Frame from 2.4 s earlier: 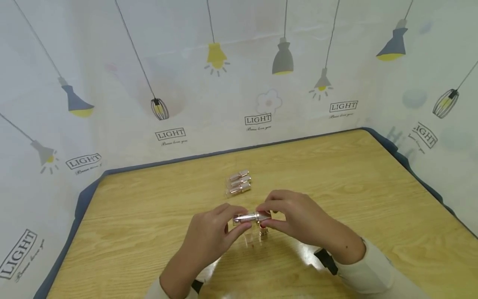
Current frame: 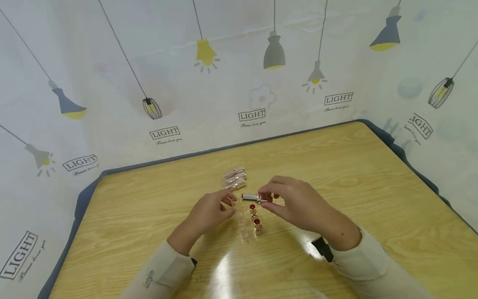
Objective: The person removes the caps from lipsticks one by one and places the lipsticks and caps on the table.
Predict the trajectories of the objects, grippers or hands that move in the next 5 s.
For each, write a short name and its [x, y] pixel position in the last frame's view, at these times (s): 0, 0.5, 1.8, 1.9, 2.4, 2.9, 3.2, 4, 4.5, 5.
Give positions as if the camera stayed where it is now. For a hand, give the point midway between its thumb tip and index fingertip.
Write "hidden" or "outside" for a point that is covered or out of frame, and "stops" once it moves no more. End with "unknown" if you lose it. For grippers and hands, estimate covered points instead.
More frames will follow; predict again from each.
left hand: [238, 200] [239, 204] [222, 195] [219, 193] [220, 194] [221, 194] [220, 195] [220, 196] [225, 188] [234, 185]

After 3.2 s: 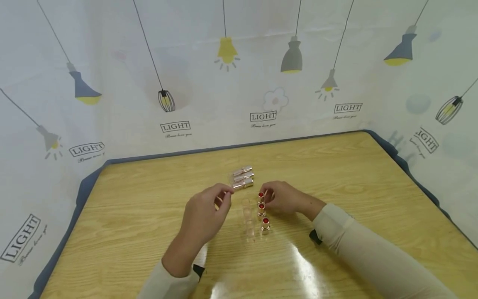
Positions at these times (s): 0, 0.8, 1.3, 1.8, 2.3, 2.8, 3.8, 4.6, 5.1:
rose-gold lipstick: [244, 184] [244, 184] [244, 184] [246, 185] [246, 185] [245, 180] [264, 203] [261, 211] [264, 210]
clear lipstick cap: [237, 186] [237, 186] [237, 186] [238, 186] [239, 187] [237, 182] [253, 205] [248, 214] [240, 214]
left hand: [233, 192] [232, 194] [234, 186] [242, 184] [241, 187] [240, 183] [257, 202] [255, 212] [245, 215]
right hand: [262, 201] [270, 193] [275, 194] [272, 196] [271, 198] [273, 194] [265, 202] [264, 211] [267, 210]

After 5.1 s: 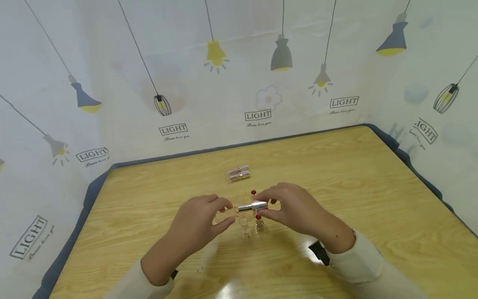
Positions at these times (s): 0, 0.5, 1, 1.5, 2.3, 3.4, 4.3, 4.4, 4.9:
rose-gold lipstick: [253, 206] [254, 195] [255, 192] [253, 192] [252, 193] [254, 197] [263, 235] stops
clear lipstick cap: [231, 211] [234, 229] [244, 237] stops
left hand: [234, 212] [237, 227] [246, 235] [247, 234] [246, 232] [241, 209] stops
right hand: [256, 206] [255, 198] [258, 195] [256, 193] [255, 197] [255, 201] [263, 237] stops

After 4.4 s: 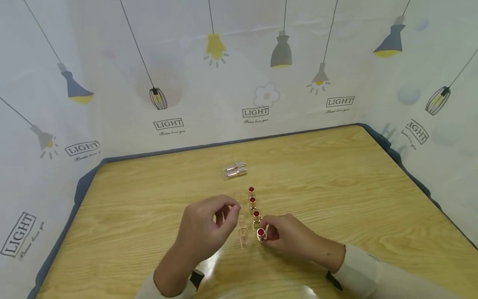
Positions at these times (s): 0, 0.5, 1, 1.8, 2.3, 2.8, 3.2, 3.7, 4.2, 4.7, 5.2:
rose-gold lipstick: [238, 173] [238, 173] [238, 173] [238, 173] [238, 173] [238, 173] [236, 175] [236, 174] [237, 175] [244, 175] [252, 186]
clear lipstick cap: [229, 175] [229, 175] [229, 175] [229, 175] [229, 175] [229, 175] [229, 176] [228, 175] [229, 175] [235, 175] [242, 184]
right hand: [261, 235] [259, 233] [258, 234] [274, 219] [267, 182] [247, 172] [240, 172] [241, 172] [243, 174] [248, 176] [255, 187]

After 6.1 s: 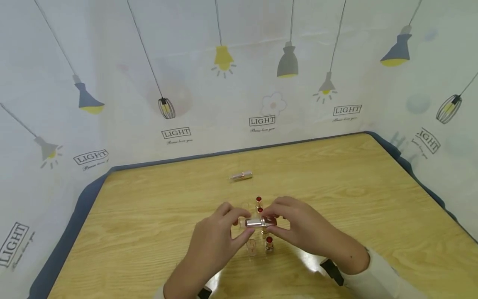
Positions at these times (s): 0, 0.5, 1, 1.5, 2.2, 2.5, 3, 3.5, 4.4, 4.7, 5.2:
rose-gold lipstick: [261, 223] [263, 225] [260, 226] [271, 214] [273, 212] [274, 211] [274, 207] [277, 201] [278, 195] [278, 185] [262, 182]
clear lipstick cap: [247, 223] [249, 226] [246, 229] [246, 219] [216, 192] [222, 190] [235, 192] [243, 194] stops
left hand: [251, 221] [254, 225] [251, 226] [244, 216] [222, 196] [227, 193] [236, 196] [243, 197] [229, 197] [234, 202] [238, 203]
right hand: [264, 221] [263, 225] [265, 224] [272, 216] [271, 211] [271, 212] [271, 210] [274, 205] [275, 198] [275, 188] [263, 187]

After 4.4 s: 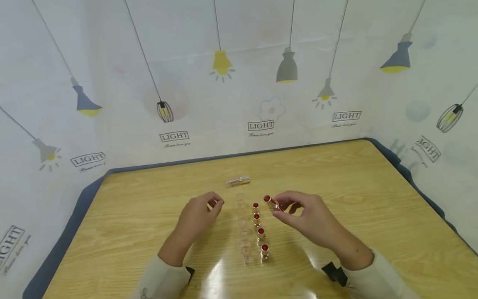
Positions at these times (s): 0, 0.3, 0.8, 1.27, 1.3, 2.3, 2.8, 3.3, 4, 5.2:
rose-gold lipstick: [273, 203] [275, 192] [259, 188] [255, 194] [255, 195] stops
rose-gold lipstick with clear cap: [239, 181] [239, 181] [239, 181] [239, 181] [239, 181] [239, 181] [238, 181] [239, 182] [251, 171] [242, 216]
left hand: [225, 201] [231, 207] [234, 209] [235, 209] [235, 209] [230, 209] [231, 209] [232, 211] [237, 213] [243, 214]
right hand: [271, 205] [272, 194] [260, 192] [256, 197] [256, 197] [248, 178] [244, 177] [246, 180] [256, 175] [244, 219]

